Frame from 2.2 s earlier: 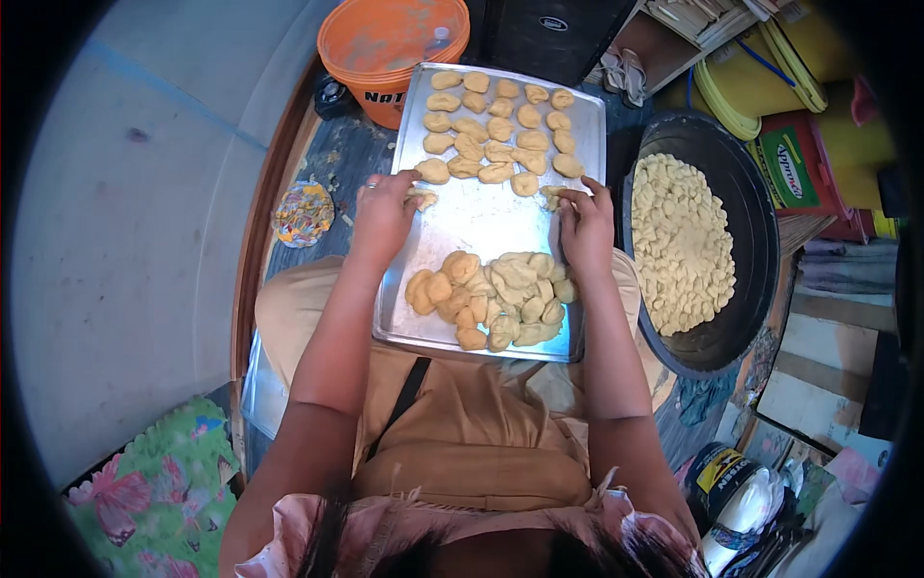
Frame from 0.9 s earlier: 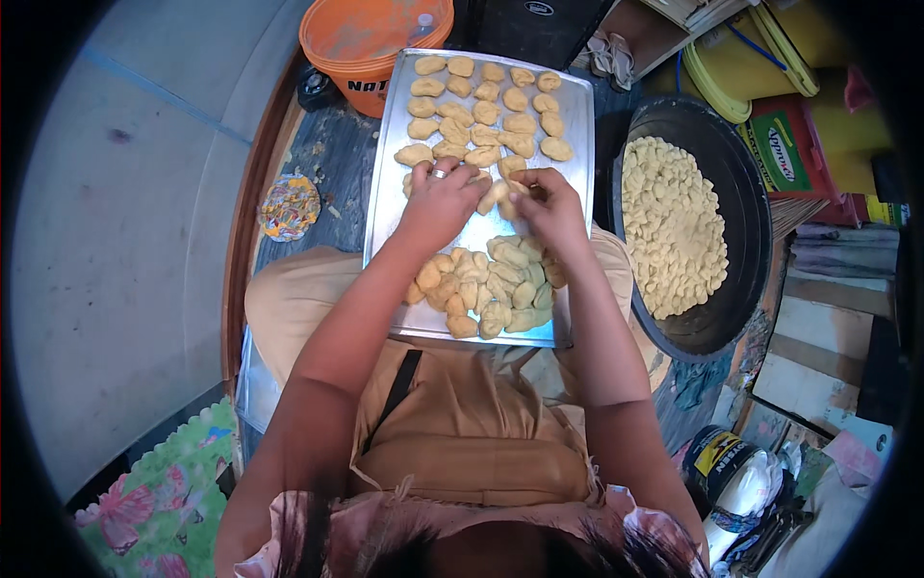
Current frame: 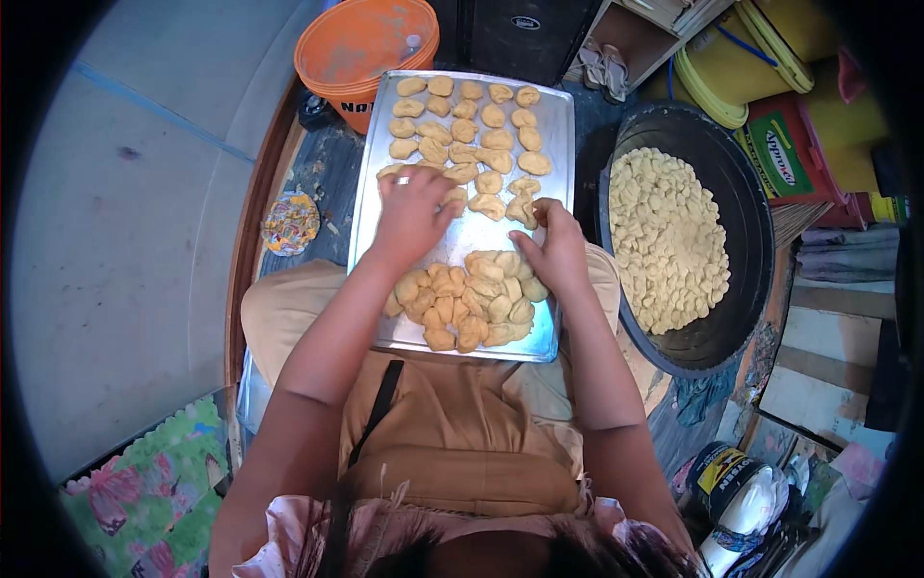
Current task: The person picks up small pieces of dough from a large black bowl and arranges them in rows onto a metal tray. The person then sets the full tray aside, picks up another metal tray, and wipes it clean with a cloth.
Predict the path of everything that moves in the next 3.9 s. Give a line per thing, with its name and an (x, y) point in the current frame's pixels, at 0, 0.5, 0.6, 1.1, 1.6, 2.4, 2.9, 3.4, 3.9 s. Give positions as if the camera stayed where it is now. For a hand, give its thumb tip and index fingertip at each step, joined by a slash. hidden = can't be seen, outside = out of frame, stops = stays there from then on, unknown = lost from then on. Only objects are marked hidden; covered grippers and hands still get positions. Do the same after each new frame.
left hand: (457, 205)/(452, 185) (385, 210)/(393, 194) (380, 211)/(389, 194) (407, 258)/(408, 252) (401, 230)/(398, 210) (454, 241)/(467, 223) (480, 244)/(490, 222) (385, 303)/(385, 280) (380, 251)/(386, 228)
right hand: (515, 230)/(535, 213) (476, 273)/(476, 256) (482, 277)/(482, 259) (477, 254)/(469, 218) (436, 241)/(441, 211) (495, 239)/(503, 226) (516, 244)/(527, 231) (504, 264)/(509, 259) (450, 266)/(448, 242)

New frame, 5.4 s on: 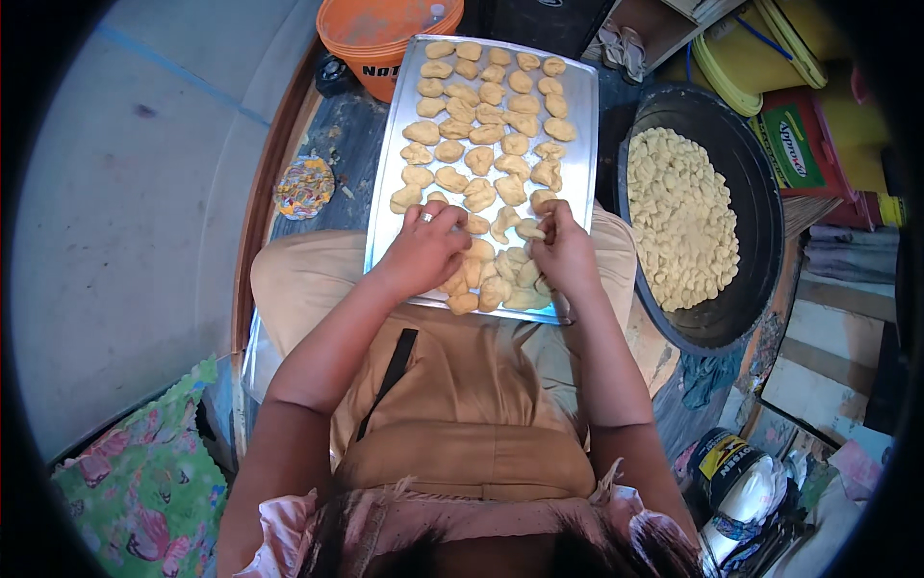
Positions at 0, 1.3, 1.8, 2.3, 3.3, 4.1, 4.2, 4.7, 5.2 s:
bunch of dough pieces: (494, 277) (494, 277) (487, 274) (513, 278) (490, 291) (394, 265) (410, 268) (443, 263) (440, 255)
left hand: (458, 258)/(466, 242) (432, 253)/(447, 237) (449, 266)/(461, 253) (498, 296)/(502, 264) (480, 306)/(473, 283) (376, 240)/(382, 235) (391, 258)/(406, 248) (417, 241)/(448, 220) (418, 234)/(451, 218)
right hand: (535, 240)/(539, 216) (484, 283)/(479, 257) (513, 265)/(514, 246) (539, 287)/(547, 257) (507, 306)/(526, 276) (589, 236)/(571, 229) (526, 251)/(512, 242) (435, 265)/(452, 231) (418, 267)/(436, 225)

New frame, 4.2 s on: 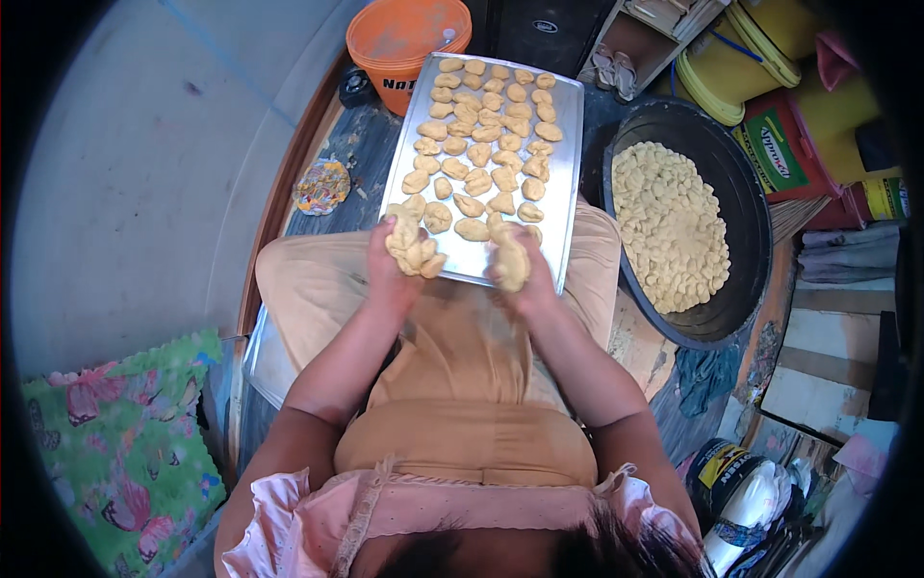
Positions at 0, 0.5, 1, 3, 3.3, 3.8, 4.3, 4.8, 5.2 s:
bunch of dough pieces: (413, 246) (442, 241) (439, 234) (396, 196) (392, 195) (394, 195) (402, 198) (406, 202) (409, 230)
left hand: (397, 227)/(411, 220) (420, 214)/(448, 199) (421, 212)/(450, 202) (368, 172)/(401, 160) (362, 172)/(397, 160) (364, 173)/(399, 161) (374, 172)/(409, 163) (372, 177)/(407, 168) (382, 200)/(419, 197)
right hand: (516, 231)/(504, 225) (434, 235)/(451, 209) (420, 235)/(437, 203) (486, 243)/(483, 229) (528, 200)/(525, 186) (538, 189)/(531, 173) (542, 186)/(547, 169) (547, 115)/(557, 102) (431, 200)/(425, 176)

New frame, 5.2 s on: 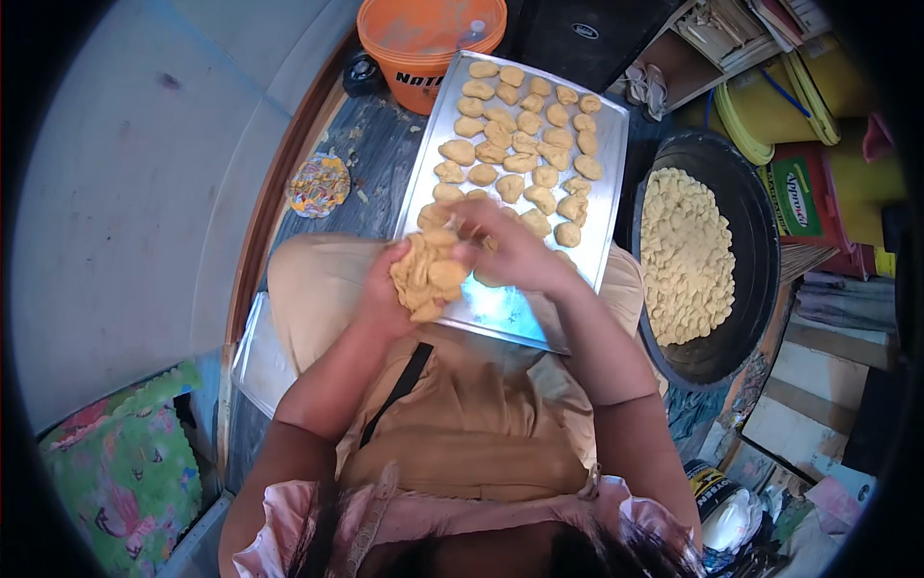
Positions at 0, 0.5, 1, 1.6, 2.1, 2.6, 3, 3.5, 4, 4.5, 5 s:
bunch of dough pieces: (427, 273) (416, 338) (401, 331) (419, 331) (426, 328) (447, 344) (461, 350) (459, 347) (480, 358) (471, 344) (456, 356)
left hand: (397, 236)/(439, 234) (390, 301)/(427, 299) (370, 297)/(402, 294) (398, 294)/(436, 287) (407, 289)/(439, 295) (435, 306)/(468, 315) (454, 311)/(477, 321) (445, 299)/(474, 311) (479, 326)/(507, 328) (468, 315)/(494, 323) (463, 376)/(447, 364)
right hand: (456, 244)/(450, 211) (453, 283)/(455, 275) (431, 304)/(427, 283) (497, 278)/(496, 271) (467, 298)/(466, 281) (455, 346)/(462, 319) (489, 331)/(491, 310) (482, 367)/(483, 342) (519, 341)/(516, 332) (523, 341)/(524, 333) (554, 349)/(545, 337)

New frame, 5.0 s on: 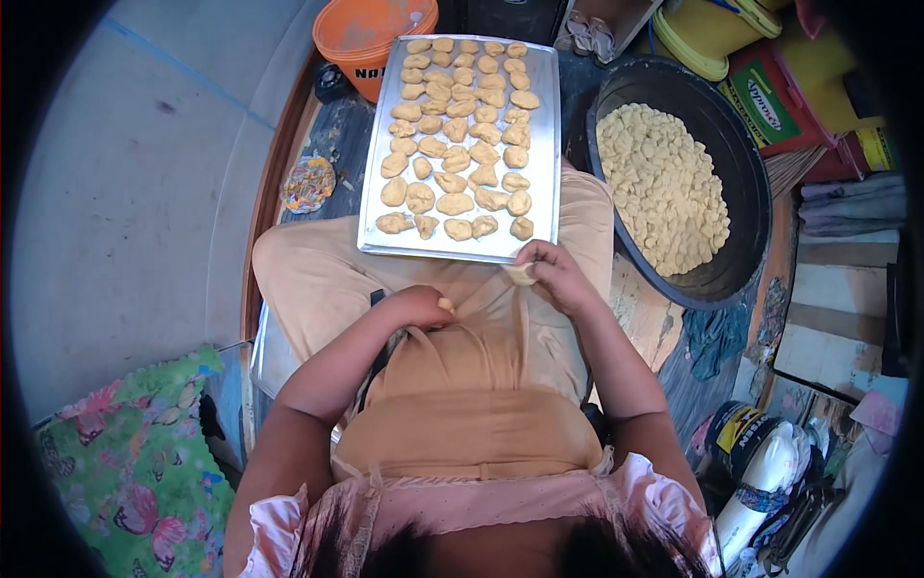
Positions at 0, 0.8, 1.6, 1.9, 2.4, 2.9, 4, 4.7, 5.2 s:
metal tray with rows of dough: (458, 143) (458, 143) (458, 143) (458, 143) (458, 143) (461, 150) (435, 144) stops
empty metal tray: (274, 358) (274, 358) (274, 358) (274, 358) (274, 358) (274, 358) (274, 358) (334, 367) (323, 359)
bunch of dough pieces: (445, 305) (431, 272) (437, 245) (528, 234) (632, 180) hidden hidden hidden hidden
left hand: (452, 321)/(438, 316) (440, 274)/(451, 250) (437, 228)/(451, 215) (533, 252)/(526, 185) (619, 200)/(607, 130) (559, 76)/(534, 47) (292, 158)/(268, 142) (346, 402)/(341, 419) (319, 392)/(330, 395)
right hand: (529, 270)/(517, 261) (491, 233)/(486, 215) (498, 207)/(484, 211) (536, 201)/(500, 193) (643, 165)/(620, 148) (641, 146)/(626, 154) (327, 164)/(314, 152) (271, 337)/(263, 321) (266, 323)/(261, 307)

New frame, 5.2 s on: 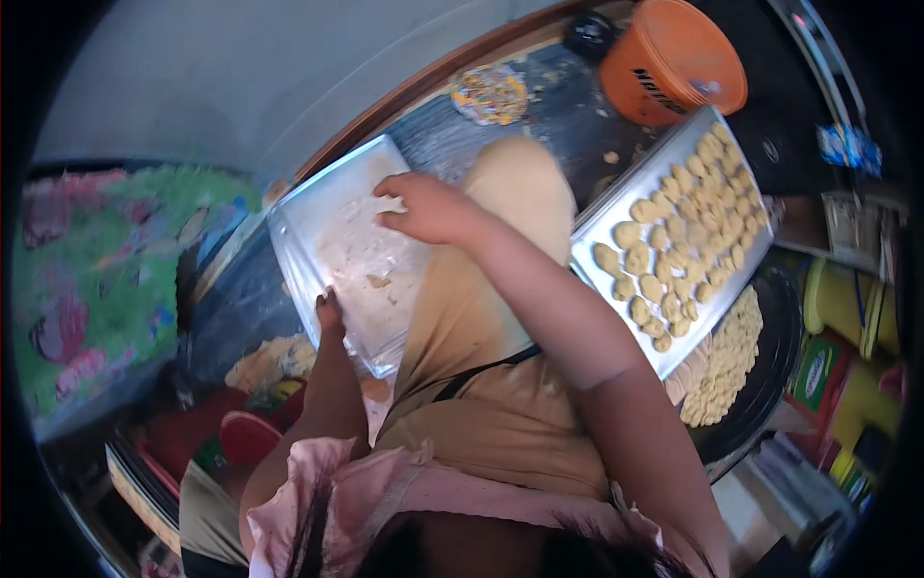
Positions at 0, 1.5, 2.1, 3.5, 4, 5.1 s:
empty metal tray: (354, 253) (407, 176) (708, 205) (364, 113) (376, 67) (712, 262)
multicolored round cloth: (489, 94) (489, 94) (577, 156) (235, 170) (312, 188) (696, 252)
left hand: (328, 282)/(332, 289) (332, 171)/(317, 169) (541, 225)/(544, 215) (258, 295)/(247, 238) (237, 235)/(247, 196) (600, 295)/(636, 298)
right hand: (378, 217)/(379, 190) (573, 408)/(576, 400) (675, 186)/(662, 154) (227, 175)/(199, 124) (356, 248)/(302, 185) (749, 260)/(751, 253)

